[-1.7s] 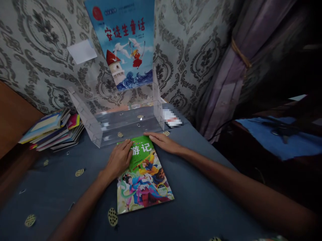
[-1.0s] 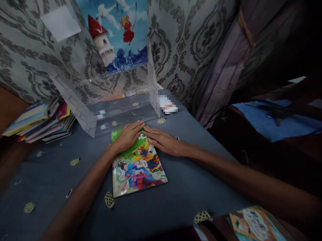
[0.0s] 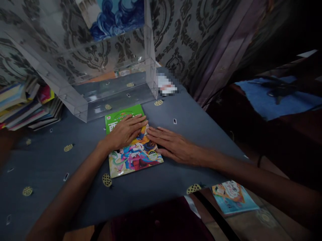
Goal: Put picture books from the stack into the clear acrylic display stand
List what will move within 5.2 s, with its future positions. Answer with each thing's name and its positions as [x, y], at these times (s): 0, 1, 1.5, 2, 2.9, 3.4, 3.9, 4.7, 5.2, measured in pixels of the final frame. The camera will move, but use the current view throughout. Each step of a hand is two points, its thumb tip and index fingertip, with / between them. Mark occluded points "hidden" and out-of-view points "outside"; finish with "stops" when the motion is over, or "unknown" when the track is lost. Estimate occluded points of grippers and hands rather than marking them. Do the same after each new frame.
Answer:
green Journey to the West picture book: [132, 139] [132, 139] [132, 139] [132, 139] [132, 140] [131, 148] [125, 156] [127, 151] [128, 153]
left hand: [141, 130]/[148, 123] [150, 167]/[163, 156] [155, 180]/[159, 161] [124, 195]/[127, 175] [121, 189]/[127, 176] [105, 193]/[112, 178] [144, 157]/[138, 143] [149, 139]/[146, 132] [149, 136]/[147, 137]
right hand: [155, 152]/[143, 136] [171, 185]/[157, 165] [170, 182]/[157, 165] [166, 181]/[151, 168] [108, 146]/[99, 139] [122, 123]/[117, 119] [152, 111]/[144, 116] [164, 108]/[152, 113] [177, 103]/[159, 109]

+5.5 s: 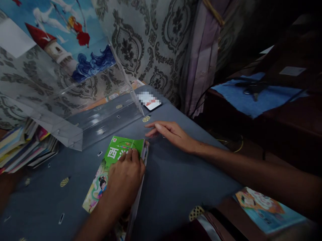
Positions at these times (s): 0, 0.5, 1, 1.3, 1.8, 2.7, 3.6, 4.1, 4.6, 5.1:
green Journey to the West picture book: [118, 179] [118, 178] [118, 178] [118, 178] [116, 177] [117, 170] [115, 167] [114, 168] [115, 167] [115, 169]
left hand: [137, 158]/[136, 156] [141, 160]/[136, 150] [140, 161]/[137, 156] [142, 160]/[137, 154] [140, 150]/[134, 146] [127, 139]/[125, 135] [137, 189]/[139, 171] [139, 201]/[143, 183] [137, 199]/[141, 188] [132, 213]/[142, 197]
right hand: [154, 125]/[143, 129] [150, 134]/[141, 135] [151, 132]/[142, 134] [151, 133]/[142, 136] [146, 144]/[137, 141] [128, 138]/[120, 133] [144, 178]/[130, 171] [152, 198]/[134, 193] [152, 197]/[135, 194] [153, 213]/[142, 202]

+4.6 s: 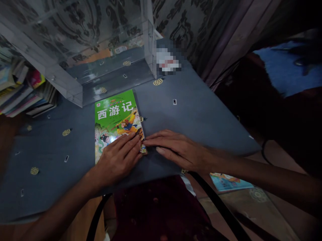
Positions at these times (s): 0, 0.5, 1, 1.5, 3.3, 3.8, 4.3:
left hand: [140, 151]/[145, 143] [134, 161]/[145, 151] [133, 167]/[144, 157] [126, 169]/[137, 157] [99, 122]/[95, 114] unknown
right hand: [157, 150]/[140, 146] [154, 162]/[144, 155] [156, 163]/[142, 158] [151, 163]/[134, 149] [124, 134]/[122, 114] [123, 127]/[126, 107] [125, 78]/[119, 65]

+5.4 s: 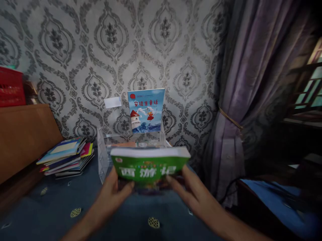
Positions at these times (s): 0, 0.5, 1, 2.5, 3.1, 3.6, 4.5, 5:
green Journey to the West picture book: [149, 173] [147, 115] [148, 118] [148, 125] stops
left hand: [135, 178]/[132, 158] [134, 124]/[133, 112] [136, 126]/[135, 117] [134, 130]/[132, 126] [134, 129]/[132, 126] [132, 125]/[130, 124] [105, 150]/[106, 145] [71, 155]/[69, 150]
right hand: [167, 175]/[162, 162] [159, 117]/[157, 108] [159, 120]/[157, 113] [160, 122]/[157, 120] [160, 123]/[157, 122] [161, 123]/[157, 121] [165, 149]/[162, 141] unknown

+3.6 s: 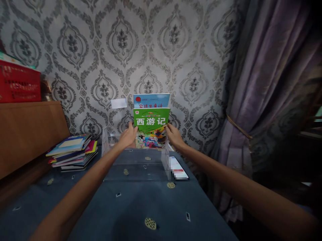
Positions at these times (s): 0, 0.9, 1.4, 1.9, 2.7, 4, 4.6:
blue picture book with cream panel and barcode: [68, 145] [68, 145] [68, 144] [65, 152] [64, 175] [66, 228] [101, 229]
left hand: [136, 127]/[134, 125] [109, 148]/[110, 144] [77, 151]/[76, 146] [69, 163]/[73, 159] [63, 193]/[71, 187] [68, 208]/[72, 195] [106, 200]/[113, 191]
right hand: [165, 127]/[161, 124] [167, 153]/[165, 145] unknown

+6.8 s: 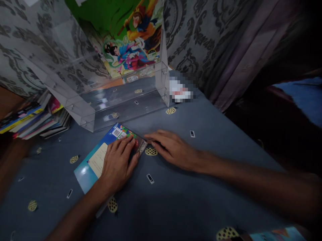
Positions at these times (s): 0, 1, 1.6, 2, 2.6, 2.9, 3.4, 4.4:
right hand: [151, 142]/[141, 138] [154, 141]/[142, 131] [154, 142]/[143, 131] [153, 142]/[142, 137] [153, 144]/[141, 134] [153, 144]/[141, 134] [153, 144]/[141, 134] [155, 141]/[143, 130]

